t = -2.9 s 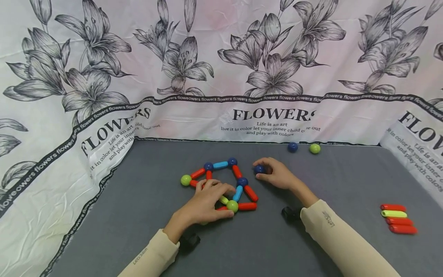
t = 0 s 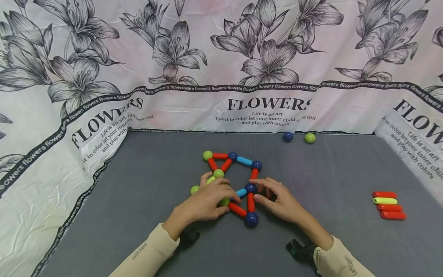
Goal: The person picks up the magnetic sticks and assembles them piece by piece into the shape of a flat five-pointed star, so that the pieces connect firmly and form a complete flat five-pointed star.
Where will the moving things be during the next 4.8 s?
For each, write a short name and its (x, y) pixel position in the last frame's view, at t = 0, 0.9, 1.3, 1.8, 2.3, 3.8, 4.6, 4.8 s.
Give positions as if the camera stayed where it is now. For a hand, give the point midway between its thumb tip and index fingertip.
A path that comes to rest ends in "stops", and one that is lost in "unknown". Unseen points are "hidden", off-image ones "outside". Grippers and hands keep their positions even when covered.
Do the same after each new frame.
dark blue magnetic ball: (251, 220) (234, 221) (233, 221) (229, 221) stops
left hand: (238, 205) (236, 192) (238, 194) (234, 193) stops
right hand: (255, 189) (269, 177) (267, 177) (267, 178) (272, 175) (388, 191) (386, 202) (385, 200)

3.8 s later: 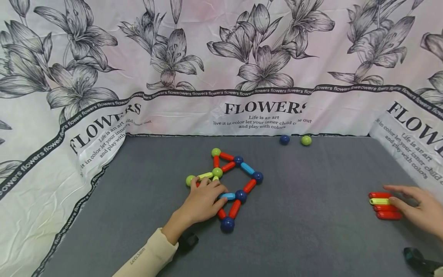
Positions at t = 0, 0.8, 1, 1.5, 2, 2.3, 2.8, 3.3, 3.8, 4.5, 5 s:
red magnetic stick: (389, 215) (389, 215) (389, 214) (362, 201) (312, 184) (306, 182) (306, 184) (306, 184) (305, 182) (297, 184) (281, 188)
red magnetic stick: (386, 209) (386, 209) (385, 207) (360, 195) (310, 180) (304, 177) stops
yellow-green magnetic stick: (381, 202) (381, 202) (381, 201) (357, 189) (307, 174) (301, 172) stops
red magnetic stick: (380, 195) (380, 196) (379, 194) (355, 183) (305, 169) (299, 167) stops
right hand: (384, 191) (383, 203) (381, 201) (354, 190) (307, 177) (301, 174) (306, 167) (304, 179) (303, 182) (293, 184) (279, 188)

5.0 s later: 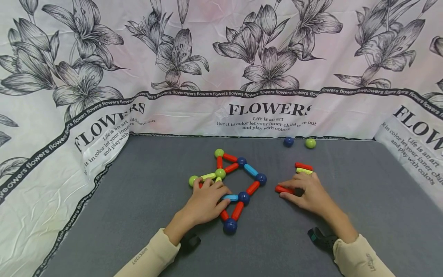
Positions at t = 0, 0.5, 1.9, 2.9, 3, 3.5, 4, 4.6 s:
red magnetic stick: (285, 190) (273, 199) (258, 204) stops
right hand: (283, 190) (270, 200) (256, 203) (264, 194) (267, 190) (295, 174) (307, 175) (301, 175)

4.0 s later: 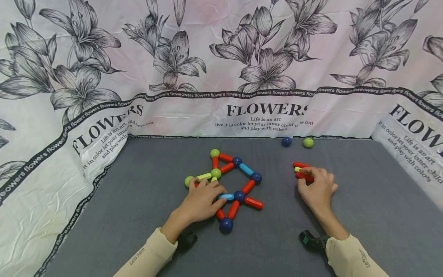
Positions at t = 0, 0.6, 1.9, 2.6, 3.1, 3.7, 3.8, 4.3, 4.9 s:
dark blue magnetic ball: (226, 225) (226, 225) (231, 229) (232, 230) (232, 231) (227, 230) (226, 229) (227, 230) (208, 233)
red magnetic stick: (254, 203) (254, 203) (256, 204) (258, 205) (259, 206) (255, 205) (254, 206) (254, 207) (242, 217)
red magnetic stick: (305, 177) (300, 177) (273, 185) (269, 188) (268, 190) (265, 190) (265, 191) (265, 191) (257, 203)
left hand: (231, 198) (231, 198) (233, 200) (234, 202) (235, 202) (232, 202) (231, 202) (247, 204) (243, 213)
right hand: (305, 175) (299, 174) (272, 185) (269, 188) (268, 190) (272, 186) (273, 184) (277, 182) (279, 178)

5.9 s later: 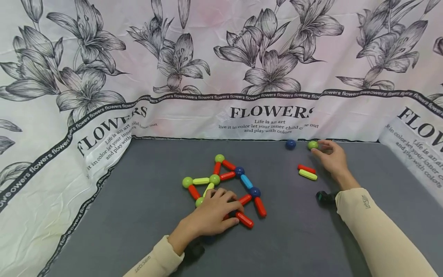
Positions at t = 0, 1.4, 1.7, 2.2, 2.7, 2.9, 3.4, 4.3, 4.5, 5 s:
magnetic stick-and-ball star frame: (224, 193) (223, 192) (223, 191) (219, 190) stops
red magnetic stick: (245, 220) (243, 217) (243, 217) (241, 212) (240, 209) stops
red magnetic stick: (260, 207) (259, 204) (259, 204) (255, 199) (253, 196) stops
green magnetic ball: (313, 145) (314, 157) (300, 165) (272, 190) (264, 207) (262, 209) (260, 210) (256, 211) stops
left hand: (245, 216) (244, 214) (244, 214) (241, 210) (240, 207) stops
right hand: (317, 145) (314, 155) (300, 165) (273, 190) (264, 207) (262, 209) (259, 208) (254, 211) stops

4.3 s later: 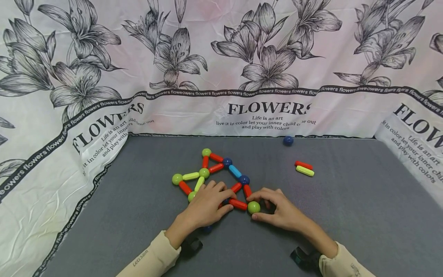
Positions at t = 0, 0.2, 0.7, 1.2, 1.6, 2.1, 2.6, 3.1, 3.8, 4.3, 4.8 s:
magnetic stick-and-ball star frame: (215, 186) (215, 186) (214, 186) (216, 187) (227, 188) (229, 187) (228, 186) (228, 186) (227, 190) stops
dark blue magnetic ball: (206, 229) (206, 229) (206, 229) hidden hidden hidden (190, 204) stops
red magnetic stick: (238, 205) (238, 205) (239, 204) (240, 205) (245, 213) (239, 213) (230, 215) (230, 216) (225, 220) stops
red magnetic stick: (248, 192) (248, 192) (248, 192) (249, 194) (258, 206) (255, 210) (245, 214) (244, 215) (240, 220) stops
green magnetic ball: (254, 208) (254, 208) (253, 208) (254, 209) (259, 223) (251, 226) (237, 228) (235, 229) (229, 234) stops
right hand: (252, 207) (252, 207) (252, 207) (254, 200) (260, 191) (259, 194) (257, 197) (258, 197) (287, 174) (305, 168) (304, 170)

